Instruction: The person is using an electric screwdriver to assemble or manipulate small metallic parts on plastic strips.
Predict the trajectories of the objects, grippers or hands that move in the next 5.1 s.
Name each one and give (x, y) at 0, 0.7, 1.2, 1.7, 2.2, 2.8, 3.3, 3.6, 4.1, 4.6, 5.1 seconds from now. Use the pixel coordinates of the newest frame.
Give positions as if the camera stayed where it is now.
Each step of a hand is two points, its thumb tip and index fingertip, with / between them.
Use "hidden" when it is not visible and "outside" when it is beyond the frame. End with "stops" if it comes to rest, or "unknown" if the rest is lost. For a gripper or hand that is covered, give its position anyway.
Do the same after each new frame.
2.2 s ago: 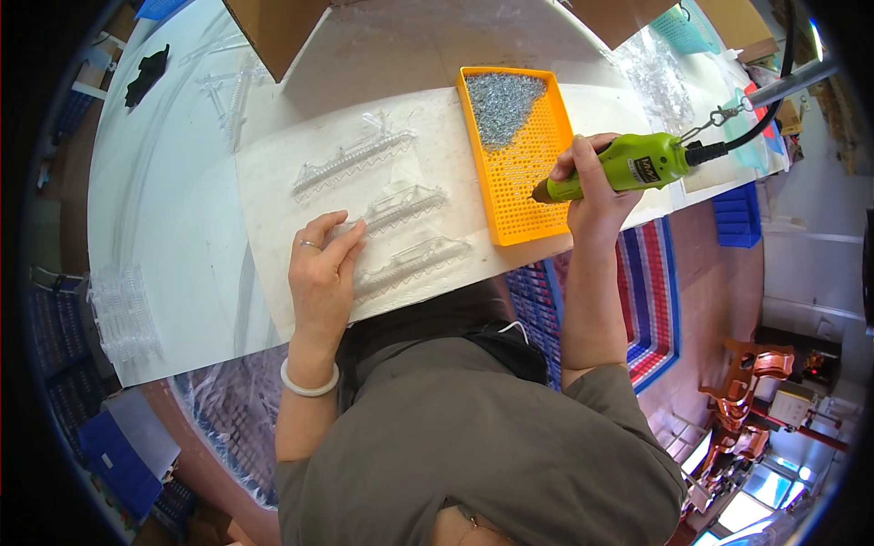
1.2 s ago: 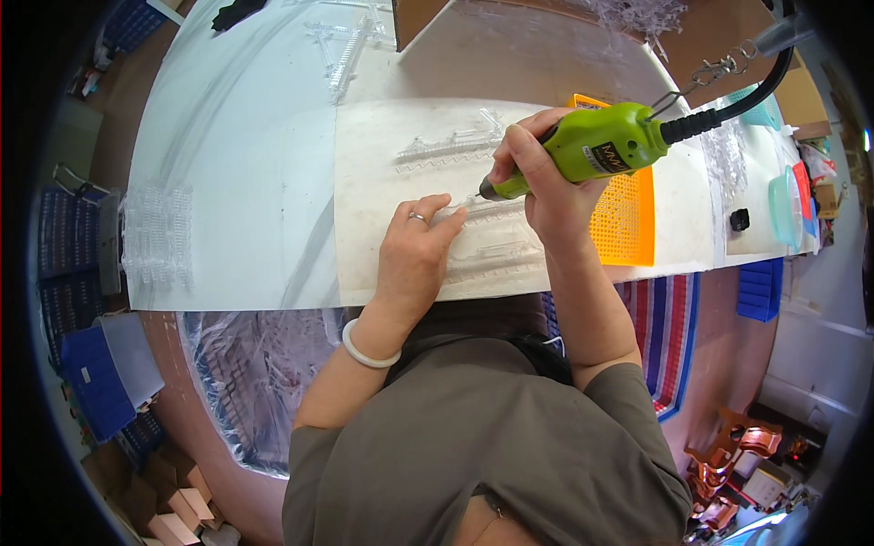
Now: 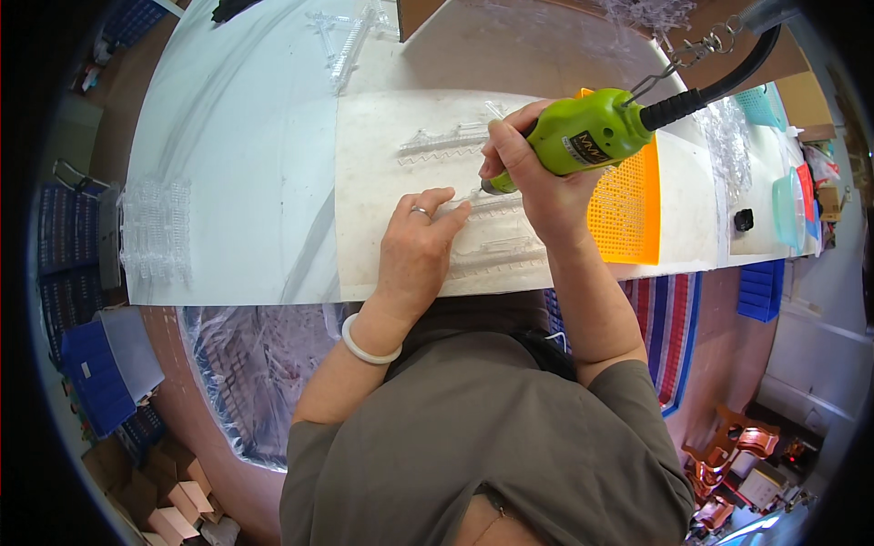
green electric screwdriver: (574, 138) (699, 188) (699, 229) (697, 224) (691, 220) (610, 151) (557, 128) (553, 127) (552, 130) (550, 136) (497, 117)
left hand: (453, 224)/(464, 207) (432, 234)/(463, 207) (439, 222)/(452, 209) (438, 222)/(449, 210) (436, 221)/(451, 208) (429, 237)/(453, 211) stops
right hand: (495, 128)/(507, 130) (664, 156)/(673, 157) (671, 195)/(676, 200) (668, 192)/(671, 197) (660, 189)/(666, 195) (525, 135)/(542, 128) (486, 119)/(500, 118) (483, 119)/(496, 119) (484, 121)/(496, 117) (477, 130)/(489, 125) (416, 136)/(434, 131)

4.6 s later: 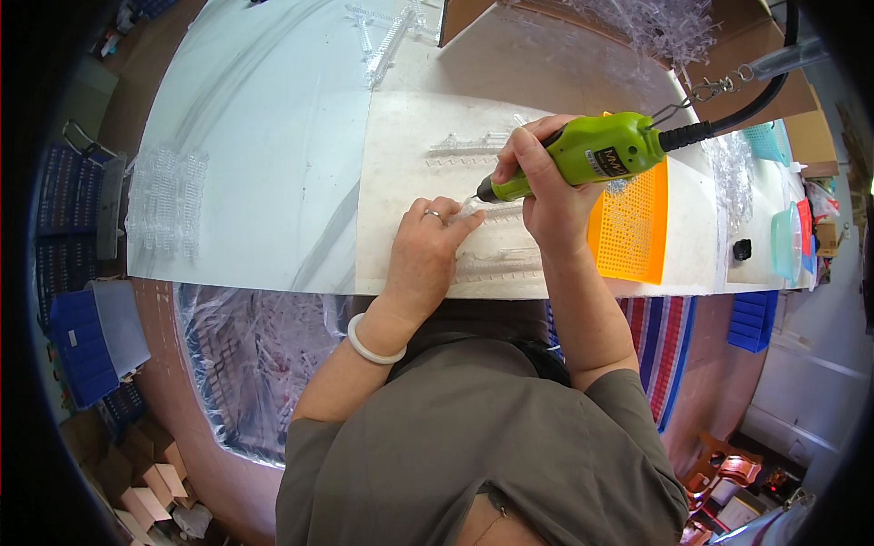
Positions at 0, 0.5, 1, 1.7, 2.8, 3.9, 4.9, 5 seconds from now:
green electric screwdriver: (583, 153) (538, 130) (671, 177) (718, 276) (710, 271) (690, 242) (665, 222) (664, 222)
clear plastic strip: (494, 207) (493, 208) (505, 211) (489, 139) stops
clear plastic strip: (503, 265) (503, 265) (503, 265) (503, 265) (508, 242) stops
left hand: (452, 230)/(479, 214) (451, 234)/(477, 214) (456, 232)/(477, 215) (457, 200)/(469, 176) (483, 254)/(499, 241) (491, 259)/(503, 247) stops
right hand: (517, 140)/(529, 137) (460, 137)/(478, 135) (630, 143)/(640, 142) (698, 243)/(702, 248) (688, 238)/(690, 243) (642, 212)/(652, 215) (613, 198)/(632, 192) (613, 198)/(631, 193)

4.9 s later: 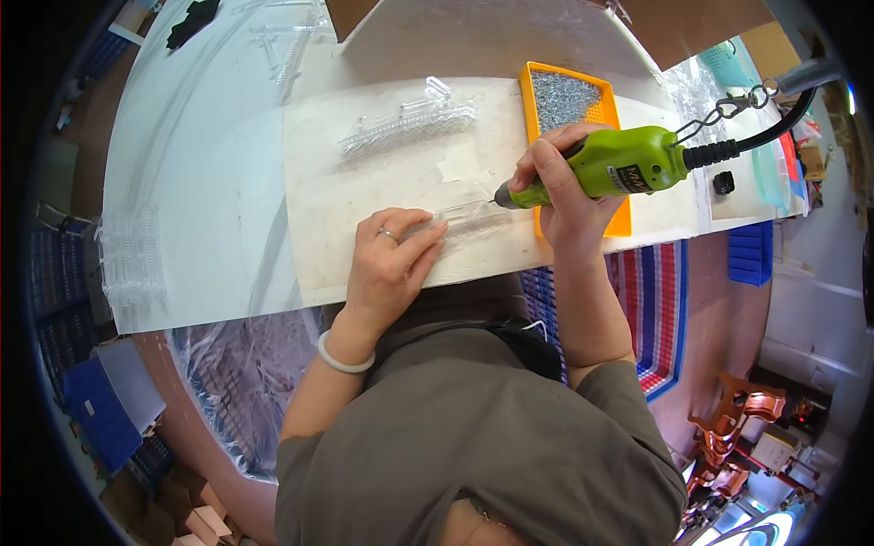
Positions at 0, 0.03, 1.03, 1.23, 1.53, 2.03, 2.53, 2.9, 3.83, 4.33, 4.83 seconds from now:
green electric screwdriver: (604, 165) (603, 165) (610, 163) (698, 201) (687, 214) (680, 201) (675, 198) (694, 203) (615, 183) (550, 173) (507, 170)
left hand: (433, 246)/(439, 229) (433, 246)/(440, 229) (433, 245)/(443, 229) (432, 247)/(440, 231) (429, 247)/(437, 230) (429, 247)/(435, 230) (428, 248)/(437, 229) (417, 249)/(436, 228) stops
right hand: (534, 151)/(554, 140) (534, 151)/(554, 140) (543, 144)/(562, 140) (659, 164)/(666, 168) (657, 176)/(662, 183) (653, 167)/(657, 173) (645, 166)/(650, 171) (665, 167)/(672, 171) unknown

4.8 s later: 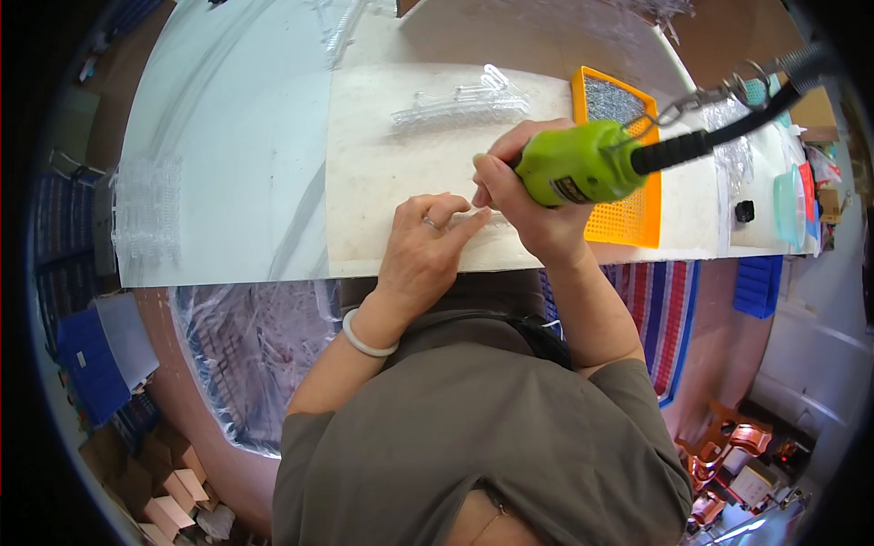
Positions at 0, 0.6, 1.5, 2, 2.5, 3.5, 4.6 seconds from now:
green electric screwdriver: (563, 168) (706, 212) (694, 198) (705, 211) (581, 157) (561, 147) (641, 171)
left hand: (453, 238)/(484, 215) (441, 242)/(465, 226) (443, 240)/(466, 224) (446, 245)/(470, 227) stops
right hand: (484, 161)/(502, 158) (682, 173)/(686, 179) (665, 164)/(672, 172) (671, 172)/(686, 175) (492, 149)/(507, 150) (478, 139)/(491, 140) (586, 130)/(602, 133)

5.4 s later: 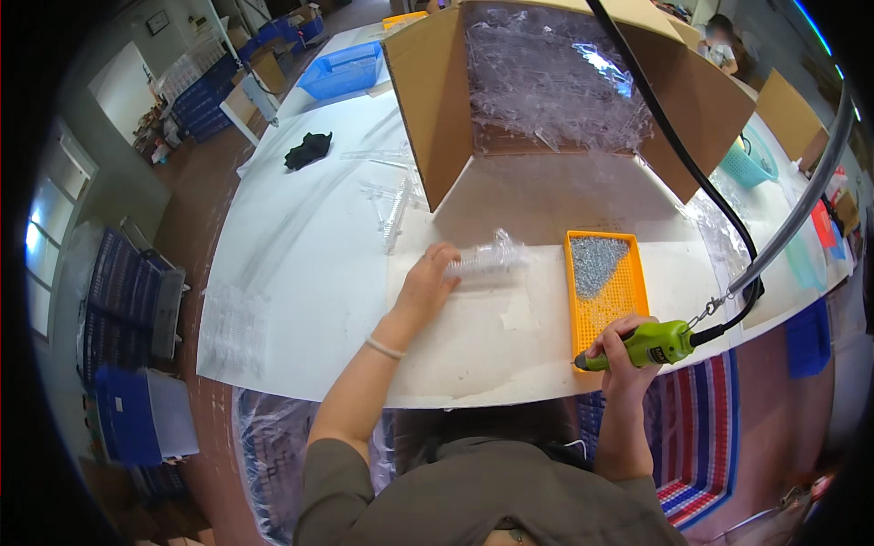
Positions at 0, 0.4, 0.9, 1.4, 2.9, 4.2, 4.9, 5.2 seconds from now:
green electric screwdriver: (642, 347) (638, 349) (601, 347) (618, 358) (640, 351) (685, 336) (662, 304) (662, 306)
clear plastic strip: hidden hidden hidden (270, 323) (415, 318) (436, 299) (465, 312) (470, 307)
clear plastic strip: hidden hidden hidden (274, 325) (469, 348) (469, 348) (494, 337) (498, 342)
clear plastic strip: hidden hidden hidden (279, 327) (492, 383) stops
left hand: (457, 283)/(457, 260) (449, 254)/(438, 213) (268, 329)/(252, 320) (282, 344)/(262, 331) (416, 340)/(411, 312) (418, 310)/(425, 291) (477, 359)/(487, 348) (446, 321)/(458, 308)
right hand: (602, 335)/(624, 329) (604, 339)/(620, 328) (570, 344)/(581, 330) (587, 351)/(601, 339) (612, 340)/(623, 333) (655, 313)/(667, 309) (631, 287)/(639, 286) (630, 287)/(637, 287)

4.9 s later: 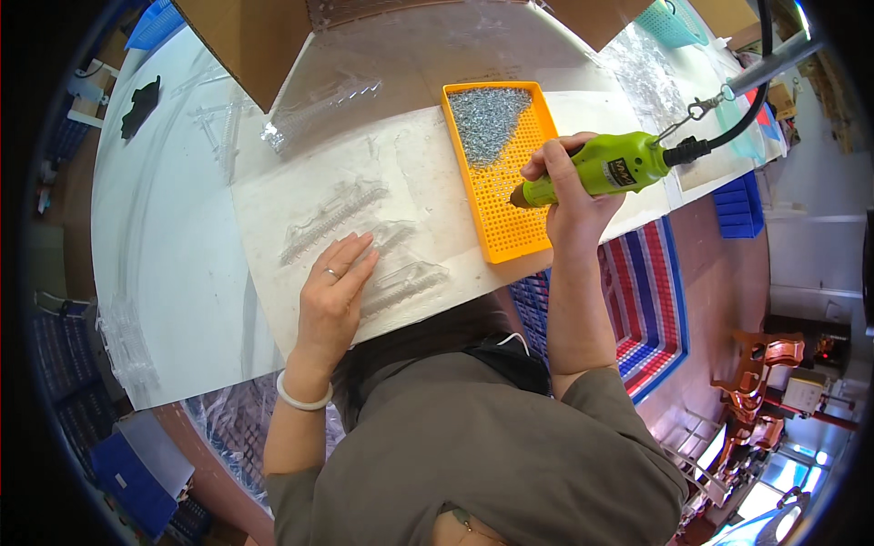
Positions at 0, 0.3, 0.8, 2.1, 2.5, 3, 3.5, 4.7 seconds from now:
green electric screwdriver: (598, 168) (598, 170) (588, 171) (478, 105) (482, 111) (471, 111) (438, 84) (592, 156)
clear plastic strip: (333, 220) (338, 211) (376, 208) stops
left hand: (365, 274)/(373, 257) (314, 238)/(324, 218) (356, 229)/(368, 213) (365, 228)/(366, 212) (365, 228)/(366, 210) (365, 228)/(367, 211) (363, 227)/(366, 210) (344, 232)/(354, 212)
right hand: (549, 146)/(561, 144) (548, 147)/(558, 146) (536, 151)/(549, 151) (412, 100)/(424, 102) (417, 109)/(427, 105) (404, 109)/(416, 109) (377, 99)/(393, 98) (541, 136)/(558, 135)

